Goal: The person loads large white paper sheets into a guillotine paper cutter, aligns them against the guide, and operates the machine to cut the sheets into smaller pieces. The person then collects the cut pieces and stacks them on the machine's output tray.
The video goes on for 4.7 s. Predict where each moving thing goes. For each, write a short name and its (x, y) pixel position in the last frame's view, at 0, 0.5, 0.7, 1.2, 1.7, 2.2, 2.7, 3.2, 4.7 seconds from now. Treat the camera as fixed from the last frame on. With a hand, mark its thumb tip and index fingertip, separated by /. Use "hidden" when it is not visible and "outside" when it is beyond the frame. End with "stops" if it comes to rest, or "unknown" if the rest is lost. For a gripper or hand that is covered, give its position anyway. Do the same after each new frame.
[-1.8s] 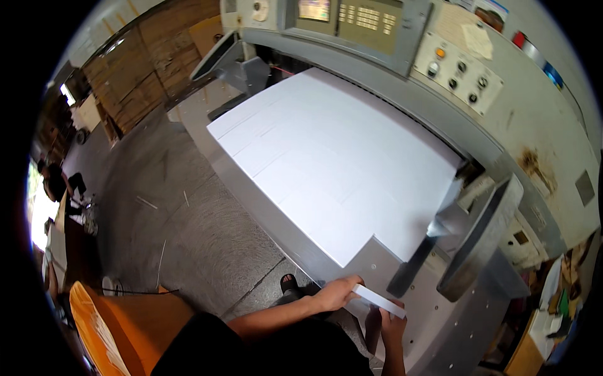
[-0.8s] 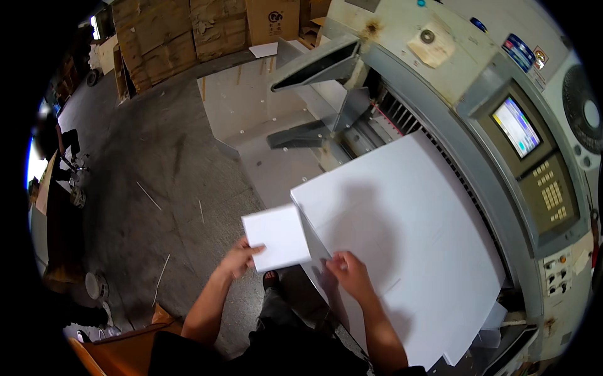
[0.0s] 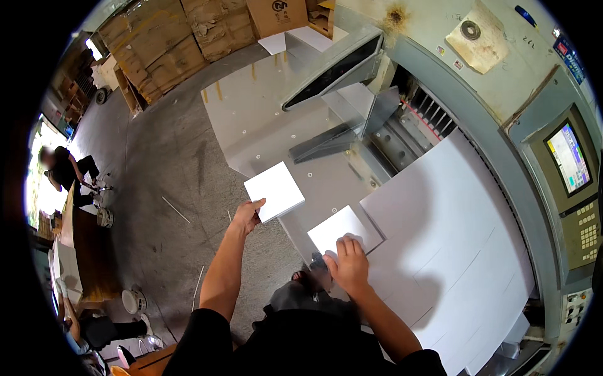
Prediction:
small white paper stack: (339, 235) (311, 250) (318, 252) (327, 242) (301, 215) (281, 191) stops
small white paper stack: (380, 273) (380, 273) (380, 273) (380, 273) (380, 273) (380, 273) (380, 273) (380, 273) (338, 250)
left hand: (264, 198)/(264, 201) (294, 261)/(300, 259) (302, 255)/(303, 244) (308, 246)/(305, 233) (289, 223)/(285, 214) (272, 194)/(272, 196) (263, 200)/(260, 204) (336, 256)/(336, 251) (313, 245)/(314, 234)
right hand: (327, 258)/(340, 245) (304, 277)/(317, 259) (334, 254)/(349, 243) (336, 250)/(347, 239) (320, 221)/(329, 213) (300, 189)/(307, 187) (298, 188)/(306, 185) (387, 242)/(390, 239) (345, 257)/(352, 250)

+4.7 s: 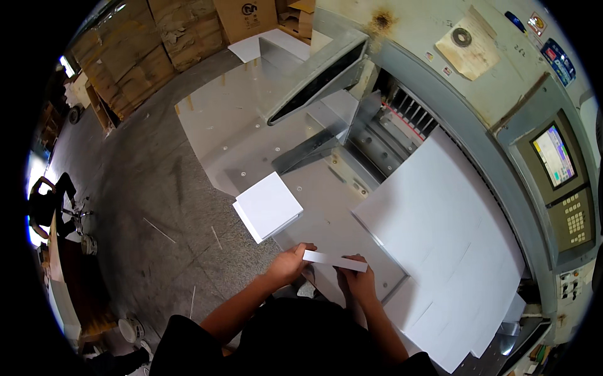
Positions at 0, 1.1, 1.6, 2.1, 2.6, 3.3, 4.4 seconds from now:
small white paper stack: (335, 261) (257, 207) (260, 207) (260, 206) (260, 206) (260, 206) hidden
small white paper stack: (381, 213) (381, 213) (381, 213) (337, 249) (337, 255) (308, 234) (263, 201)
left hand: (310, 259)/(310, 248) (251, 217)/(253, 221) (247, 217)/(248, 221) (258, 263)/(266, 268) (306, 263)/(309, 253) (285, 246)/(278, 235) (218, 223)/(222, 231)
right hand: (343, 266)/(348, 259) (279, 207)/(288, 201) (328, 208)/(343, 198) (316, 273)/(332, 254) (346, 263)/(351, 254) (326, 242)/(334, 230) (336, 210)/(343, 206)

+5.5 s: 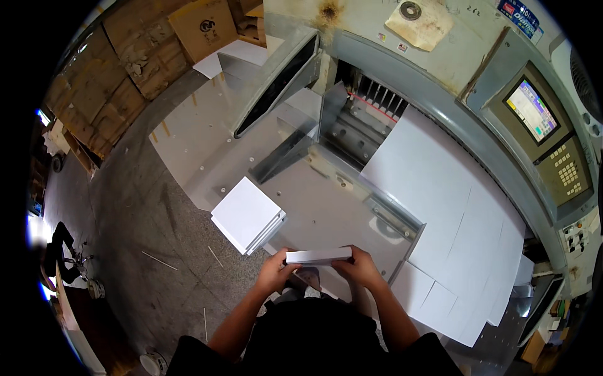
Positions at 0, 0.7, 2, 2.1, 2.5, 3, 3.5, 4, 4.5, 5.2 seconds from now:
small white paper stack: (318, 257) (323, 261) (239, 218) (239, 218) (239, 218) (239, 218) (239, 218) (239, 218) hidden hidden
small white paper stack: (412, 286) (412, 286) (412, 286) (413, 287) (371, 289) (351, 291) (363, 275) (359, 272) (237, 204) (237, 207)
left hand: (299, 265)/(297, 255) (304, 262)/(298, 250) (212, 243)/(220, 254) (212, 247)/(219, 258) (335, 294)/(328, 300) (334, 300)/(327, 298) (339, 279)/(332, 270) (338, 274)/(329, 266) (229, 219)/(226, 231) (219, 238)/(228, 247)
right hand: (334, 263)/(339, 248) (335, 261)/(340, 253) (388, 284)/(399, 278) (398, 290)/(411, 284) (357, 305)/(367, 288) (362, 284)/(369, 275) (369, 280)/(380, 269) (368, 275)/(375, 268) (258, 196)/(269, 201) (400, 243)/(408, 238)

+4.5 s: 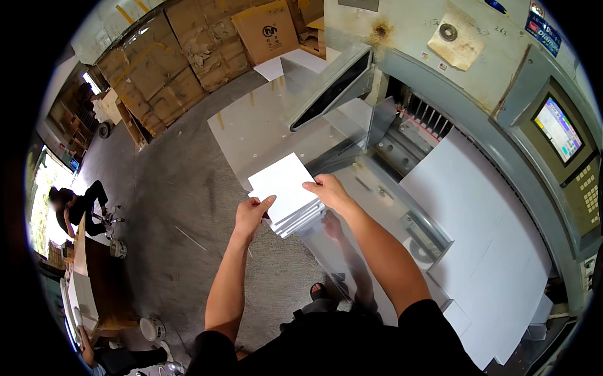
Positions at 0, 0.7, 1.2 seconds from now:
small white paper stack: (451, 271) (451, 271) (403, 278)
left hand: (273, 198)/(267, 209) (260, 210)/(265, 221) (345, 286)/(341, 294)
right hand: (303, 184)/(313, 191) (427, 256)/(435, 253) (378, 297)/(393, 281)

